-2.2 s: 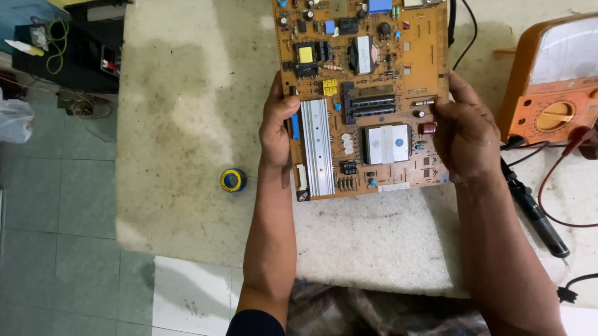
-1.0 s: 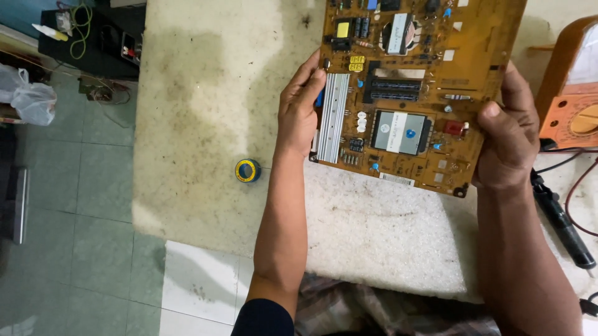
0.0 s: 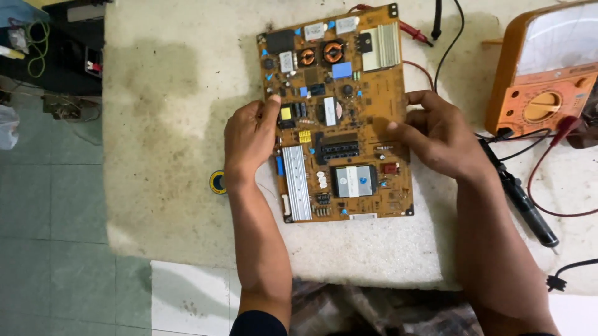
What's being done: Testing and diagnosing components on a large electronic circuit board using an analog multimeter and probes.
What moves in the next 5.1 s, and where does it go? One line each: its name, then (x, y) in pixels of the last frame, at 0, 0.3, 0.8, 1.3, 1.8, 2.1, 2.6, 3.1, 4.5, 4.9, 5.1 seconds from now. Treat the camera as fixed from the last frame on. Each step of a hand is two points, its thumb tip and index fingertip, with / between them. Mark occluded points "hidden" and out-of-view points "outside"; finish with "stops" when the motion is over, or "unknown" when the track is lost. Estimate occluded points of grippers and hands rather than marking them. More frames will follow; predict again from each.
large brown circuit board: (336, 114) (323, 109) (324, 111) (338, 112) (336, 109) (337, 109) (333, 108) (329, 111) (340, 110) (347, 104) (347, 105)
red test probe: (411, 32) (411, 32) (411, 32) outside (590, 11) (571, 47) (474, 59) (477, 70) (435, 106) (473, 91) (512, 97)
black test probe: (437, 17) (437, 17) (437, 17) outside (475, 78) (466, 84) (451, 68) (459, 75) (418, 94) (431, 77) (456, 69)
left hand: (275, 97)/(262, 131) (255, 81)/(266, 103) (264, 80)/(270, 98) (275, 78)/(283, 97) (275, 74)/(280, 94) (274, 73)/(280, 91) (267, 72)/(280, 88) (265, 77)/(270, 96) (270, 79)/(279, 84) (274, 80)/(281, 102) (275, 79)/(283, 100)
right hand: (391, 129)/(391, 111) (383, 111)/(384, 101) (415, 65)/(411, 50) (442, 14)/(428, 12) outside (522, 30)/(507, 63) (448, 46)/(433, 56) (429, 75)/(425, 91) (405, 88)/(406, 93) (467, 51)/(446, 54) (531, 54)/(477, 48)

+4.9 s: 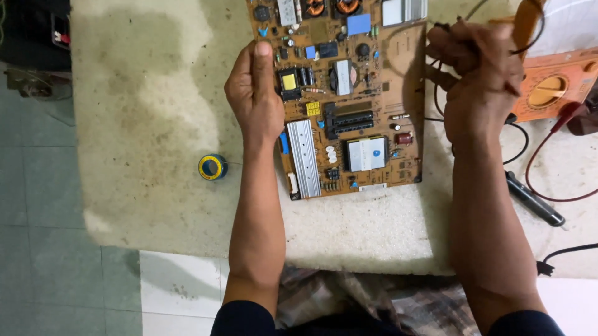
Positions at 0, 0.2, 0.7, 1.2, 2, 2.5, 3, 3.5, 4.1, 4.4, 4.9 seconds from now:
red test probe: (493, 63) (541, 71) (507, 80) (509, 66) (471, 67) (563, 71) (514, 83) (456, 59) (452, 67) (450, 69) (550, 49)
black test probe: (458, 39) (490, 31) (471, 38) (525, 46) (475, 55) (474, 56) (473, 58) (472, 60) (464, 63) (464, 64) hidden
left hand: (264, 50)/(271, 78) (265, 50)/(273, 75) (266, 51)/(275, 73) (266, 51)/(273, 75) (266, 51)/(272, 75) (266, 51)/(275, 75) (270, 53)/(280, 62) (274, 56)/(283, 65) (286, 56)/(290, 69) (287, 58)/(288, 59) (287, 61)/(278, 46)
right hand: (477, 25)/(453, 29) (547, 30)/(486, 24) (487, 31)/(463, 34) (484, 45)/(507, 49) (459, 43)/(440, 54) (530, 26)/(527, 33) (523, 47)/(521, 39) (425, 56)/(430, 44) (421, 64)/(431, 55) (421, 68)/(430, 58) (504, 31)/(509, 54)

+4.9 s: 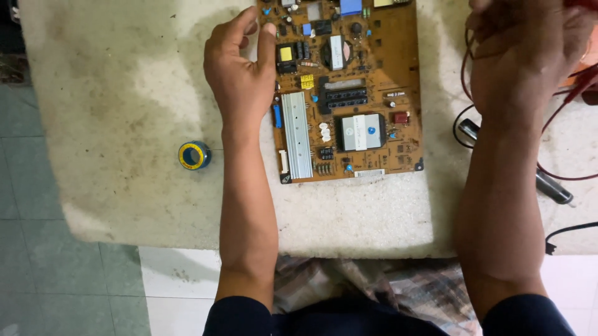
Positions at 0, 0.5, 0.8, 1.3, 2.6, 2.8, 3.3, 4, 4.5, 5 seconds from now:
red test probe: (575, 4) hidden hidden hidden (435, 30) (433, 43) (297, 18) (187, 64) (225, 58) (173, 47)
black test probe: hidden hidden hidden hidden (468, 63) (433, 77) (453, 22) (447, 19) (486, 6) (494, 1)
left hand: (267, 31)/(256, 13) (279, 33)/(274, 40) (272, 36)/(269, 38) (268, 35)/(262, 26) (337, 58)/(326, 30) (376, 86)/(372, 51) (310, 47)/(312, 35) (234, 45)/(222, 29) (261, 42)/(271, 30) (174, 50)/(166, 28)
right hand: outside/(524, 12) outside/(535, 25) outside/(523, 28) outside/(523, 24) (419, 31)/(404, 31) (375, 66)/(372, 75) (441, 18)/(428, 31) (425, 15)/(428, 18) (452, 8)/(453, 18) (461, 14)/(469, 22)

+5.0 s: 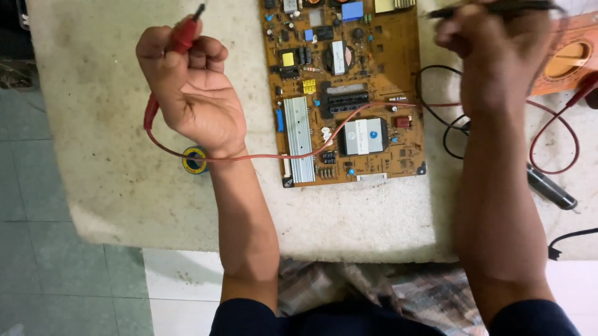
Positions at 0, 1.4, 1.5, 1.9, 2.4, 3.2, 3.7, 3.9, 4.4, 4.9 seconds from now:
red test probe: (176, 56) (193, 33) (204, 24) outside outside (126, 4) outside outside outside outside
black test probe: (491, 7) (424, 24) (426, 21) (437, 6) outside outside outside hidden hidden hidden
left hand: (177, 59)/(169, 38) (215, 15)/(194, 6) (225, 7)/outside outside outside outside outside (236, 1)/outside (242, 7)/outside (241, 5)/outside
right hand: (459, 21)/(466, 28) (402, 28)/(413, 20) (401, 28)/(410, 21) (411, 7)/(427, 0) outside outside outside outside outside outside

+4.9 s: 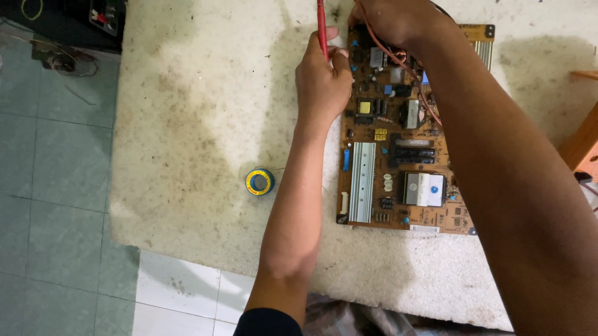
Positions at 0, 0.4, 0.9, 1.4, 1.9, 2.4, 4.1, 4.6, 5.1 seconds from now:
red test probe: (322, 33) (323, 34) (323, 34) (323, 34) (324, 35) (324, 36) (307, 29) (309, 24) (370, 20)
left hand: (336, 54)/(339, 34) (336, 53)/(339, 33) (339, 51)/(338, 32) (340, 51)/(338, 32) (340, 50)/(338, 31) (339, 50)/(338, 31) (323, 29)/(332, 22) (324, 27)/(332, 16) (363, 46)/(372, 7)
right hand: (360, 7)/(355, 27) (364, 11)/(382, 18) (362, 8)/(372, 20) (361, 10)/(369, 27) (362, 8)/(372, 28) (360, 10)/(371, 23) unknown

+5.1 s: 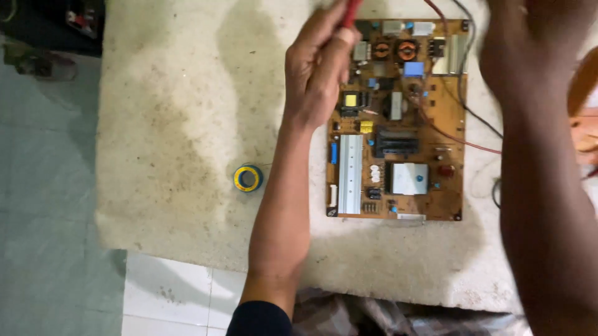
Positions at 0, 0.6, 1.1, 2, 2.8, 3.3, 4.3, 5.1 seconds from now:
red test probe: (351, 13) (449, 77) (516, 121) (488, 122) outside outside (578, 142) outside
orange analog multimeter: (585, 112) (585, 112) (585, 112) (585, 112) (585, 112) outside outside outside
left hand: (346, 39)/(353, 0) (374, 71)/(372, 47) (321, 62)/(312, 55) (326, 70)/(318, 58) stops
right hand: outside/(531, 38) outside/(584, 111) (490, 113)/(496, 108) (450, 121)/(484, 105) (586, 154)/(567, 160) (551, 155)/(582, 153) (514, 140)/(573, 155) outside

